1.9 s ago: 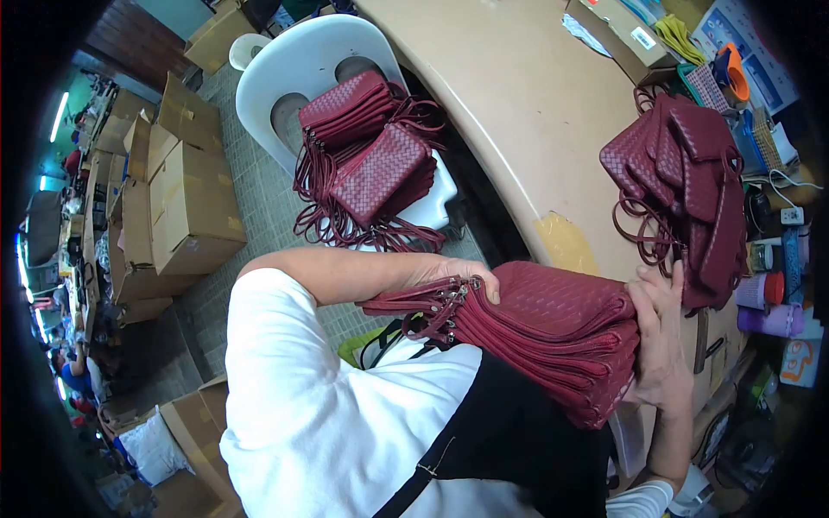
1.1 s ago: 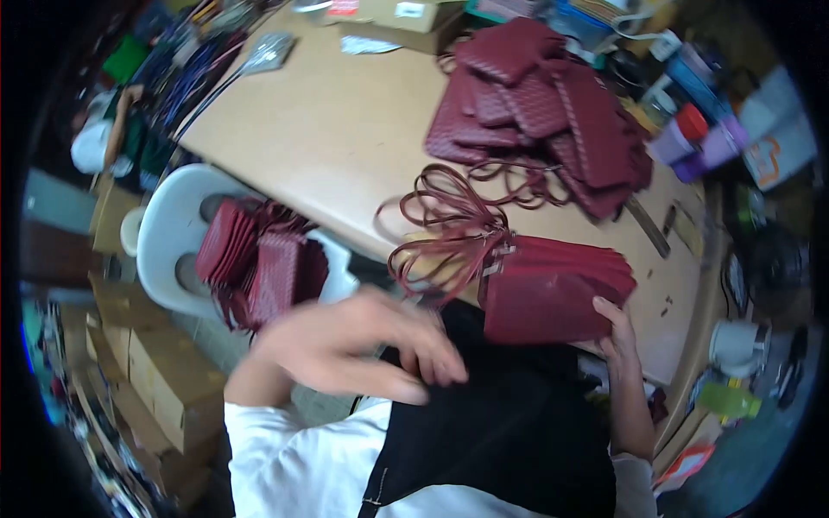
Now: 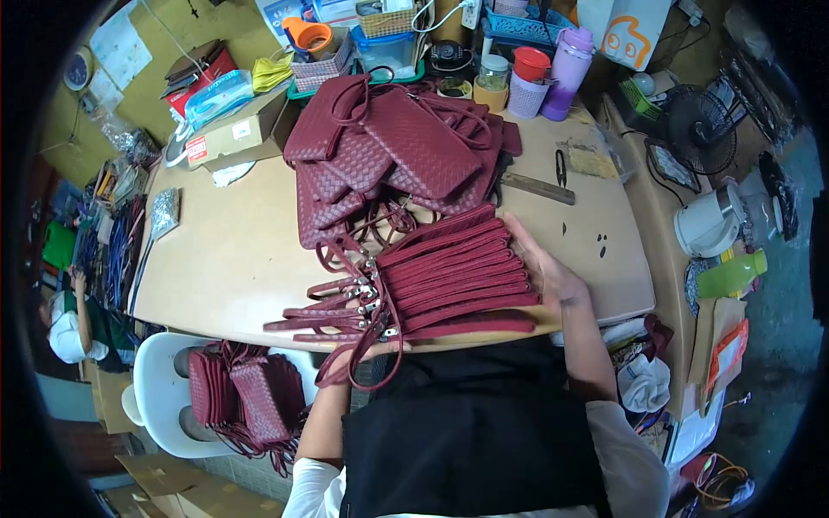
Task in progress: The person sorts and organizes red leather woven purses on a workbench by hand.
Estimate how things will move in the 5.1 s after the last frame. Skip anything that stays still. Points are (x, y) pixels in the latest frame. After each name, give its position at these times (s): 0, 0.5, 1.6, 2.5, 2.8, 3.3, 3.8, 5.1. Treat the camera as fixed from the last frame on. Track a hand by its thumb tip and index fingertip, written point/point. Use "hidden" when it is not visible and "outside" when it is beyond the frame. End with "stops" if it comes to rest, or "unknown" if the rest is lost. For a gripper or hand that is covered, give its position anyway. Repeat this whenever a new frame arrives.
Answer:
stack of red woven purses: (456, 277) (447, 284) (333, 464) (251, 398) (252, 396) (257, 396) (257, 395) (242, 394)
left hand: (413, 350)/(390, 301) (412, 362)/(395, 317) (334, 493)/(338, 475) (245, 418)/(249, 417) (244, 426)/(245, 421) (235, 453)/(238, 452) (227, 423)/(239, 436) (271, 417)/(217, 396)
right hand: (558, 305)/(504, 215) (566, 346)/(561, 230) (303, 458)/(302, 438) (273, 404)/(226, 397) (260, 387)/(230, 396) (257, 387)/(237, 400) (263, 386)/(233, 397) (323, 329)/(306, 319)

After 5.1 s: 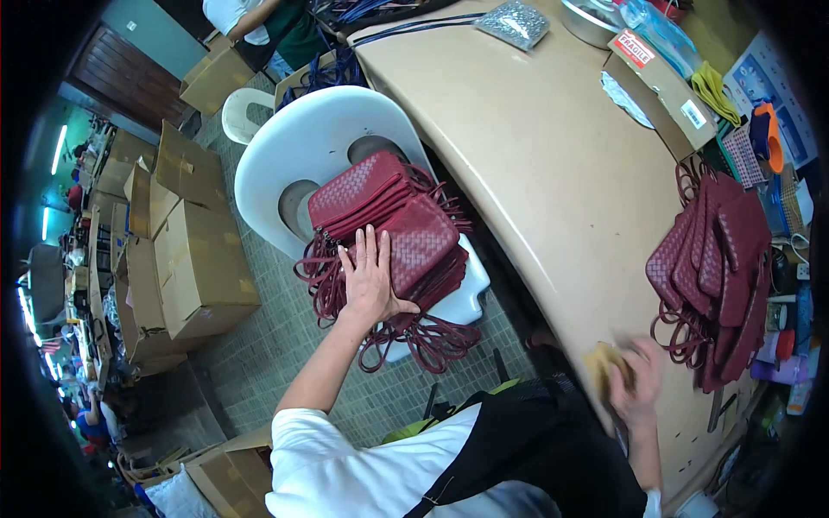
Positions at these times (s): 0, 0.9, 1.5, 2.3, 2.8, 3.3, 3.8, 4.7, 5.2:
red woven wristlet purse: (716, 197) (716, 197) (715, 185) (618, 364) (604, 368) (597, 373) (600, 405) stops
wooden-handled hammer: (716, 407) (716, 407) (716, 407) (716, 407) (716, 407) (716, 407) (680, 445) (681, 394) (674, 412)
left hand: (413, 312)/(382, 232) (421, 179)/(394, 143) (754, 311)/(765, 307) (636, 414)/(650, 411) (663, 382)/(661, 372) (628, 444)/(654, 428) (605, 445)/(637, 421) (605, 433)/(630, 418) (608, 440)/(631, 420)
right hand: (614, 367)/(623, 353) (633, 399)/(654, 384) (708, 411)/(722, 408) (688, 434)/(689, 429) (669, 433)/(667, 434) (718, 410)/(727, 407) (680, 447)/(689, 430) (678, 400)/(685, 394) (674, 420)/(678, 415)

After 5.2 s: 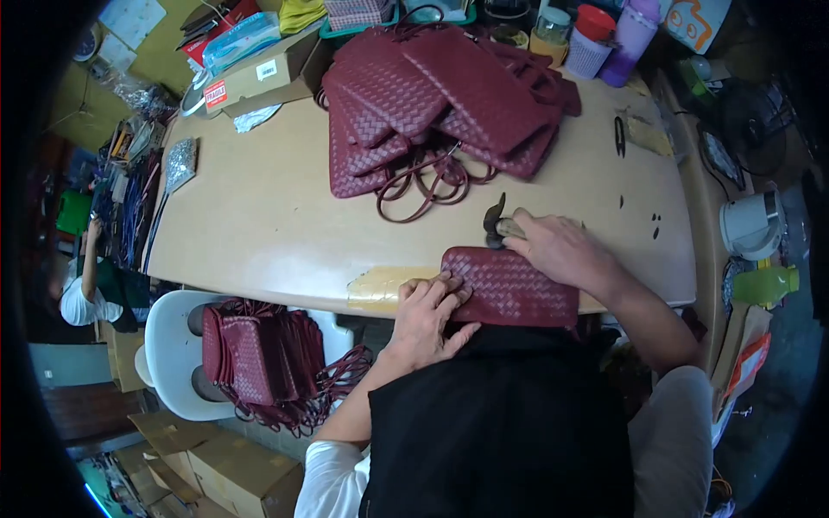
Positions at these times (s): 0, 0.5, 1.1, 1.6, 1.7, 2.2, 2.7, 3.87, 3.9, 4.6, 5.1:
red woven wristlet purse: (510, 287) (512, 286) (509, 287) (510, 286) (508, 289) (508, 290) (474, 264) (527, 277) stops
wooden-handled hammer: (513, 229) (617, 207) (621, 253) (577, 235) (556, 241) (468, 234) (656, 203) (516, 205) (508, 202) (583, 232) (630, 254)
left hand: (472, 327)/(468, 291) (528, 332)/(548, 294) (529, 343)/(564, 306) (513, 325)/(541, 287) (513, 326)/(540, 287) (512, 323)/(537, 290) (423, 287)/(451, 267) (488, 317)/(488, 286) (487, 317)/(488, 286) (489, 321)/(490, 287) (486, 299)/(454, 259)
right hand: (508, 240)/(521, 226) (601, 219)/(607, 207) (610, 266)/(621, 258) (565, 251)/(577, 237) (543, 251)/(557, 241) (466, 247)/(481, 235) (649, 187)/(633, 205) (514, 218)/(521, 199) (502, 213)/(508, 193) (574, 230)/(581, 218) (617, 259)/(624, 257)

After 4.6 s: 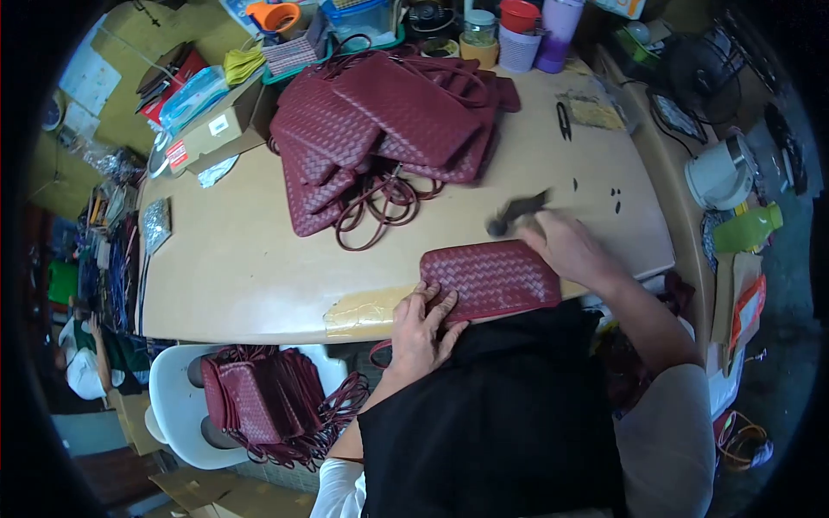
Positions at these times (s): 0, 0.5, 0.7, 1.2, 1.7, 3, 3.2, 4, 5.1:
red woven wristlet purse: (490, 280) (492, 282) (474, 289) (191, 239) (211, 247) stops
red woven wristlet purse: (407, 110) (407, 110) (407, 110) (407, 110) (407, 110) (456, 268) (472, 284) (475, 285) (492, 286)
wooden-handled hammer: (528, 224) (585, 234) (585, 227) (587, 222) (583, 225) (571, 237) (563, 207) (532, 233) (481, 240)
left hand: (460, 327)/(453, 295) (453, 307)/(416, 275) (430, 313)/(419, 305) (177, 284)/(177, 291) (339, 155)/(302, 129) (499, 320)/(507, 258) (524, 346)/(538, 292) (462, 327)/(460, 288) (478, 324)/(484, 292)
right hand: (523, 224)/(530, 210) (577, 241)/(586, 238) (579, 236)/(583, 234) (584, 220)/(586, 239) (578, 228)/(580, 236) (572, 243)/(578, 230) (557, 215)/(563, 202) (529, 247)/(540, 230) (477, 251)/(490, 237)

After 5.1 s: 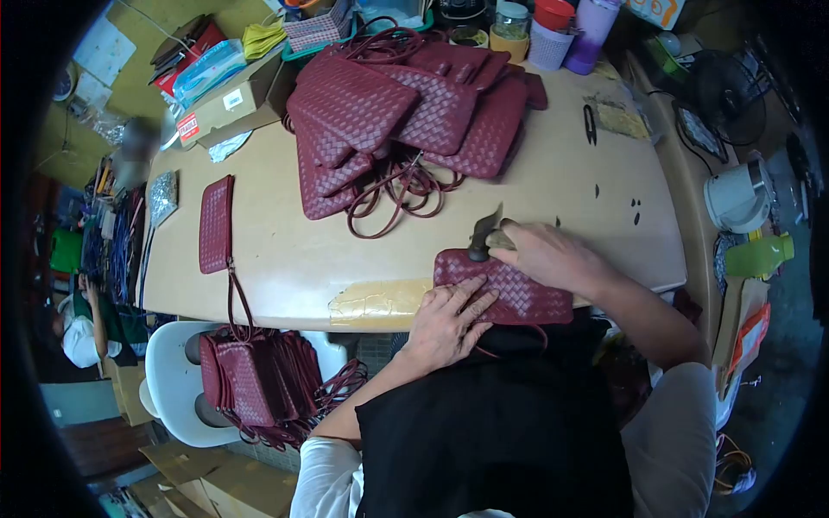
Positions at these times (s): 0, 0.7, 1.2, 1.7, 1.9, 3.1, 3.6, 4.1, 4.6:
red woven wristlet purse: (504, 286) (505, 284) (488, 279) (457, 274) (456, 274) (509, 283) stops
wooden-handled hammer: (500, 240) (603, 248) (606, 245) (593, 263) (581, 241) (484, 215) (499, 219) (569, 240) (608, 268)
left hand: (488, 325)/(498, 293) (485, 326)/(495, 292) (429, 292)/(406, 287) (501, 333)/(509, 300) (498, 330)/(507, 299) (490, 318)/(496, 289) stops
right hand: (495, 251)/(509, 237) (591, 250)/(603, 247) (596, 243)/(602, 239) (590, 263)/(596, 244) (567, 253)/(576, 233) (482, 230)/(494, 214) (493, 223)/(504, 209) (566, 243)/(575, 231) (597, 272)/(610, 266)

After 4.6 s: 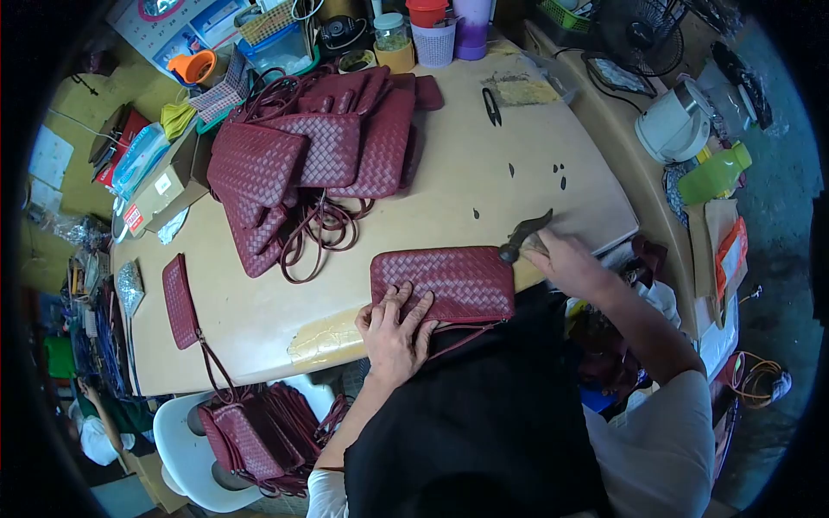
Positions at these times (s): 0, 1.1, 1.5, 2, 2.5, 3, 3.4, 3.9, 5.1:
red woven wristlet purse: (442, 285) (431, 243) (231, 283) (169, 306) stops
red woven wristlet purse: (255, 163) (255, 163) (255, 163) (255, 163) (253, 163) (194, 279) (355, 332) (431, 268) (458, 283)
wooden-handled hammer: (535, 243) (483, 191) (483, 191) (483, 191) (480, 178) (476, 184) (490, 158) (523, 207) (435, 230)
left hand: (432, 324)/(428, 296) (271, 305)/(302, 267) (257, 356)/(218, 319) (197, 321)/(179, 313) (280, 203)/(236, 169) (108, 282)/(88, 264) (371, 324)/(369, 296) (470, 322)/(463, 267) (463, 327)/(485, 294)
right hand: (526, 251)/(542, 240) (451, 220)/(442, 225) (399, 237)/(392, 231) (440, 262)/(437, 259) (499, 192)/(497, 165) (491, 200)/(501, 180) (498, 168)/(502, 160) (513, 216)/(509, 204) (443, 244)/(452, 223)

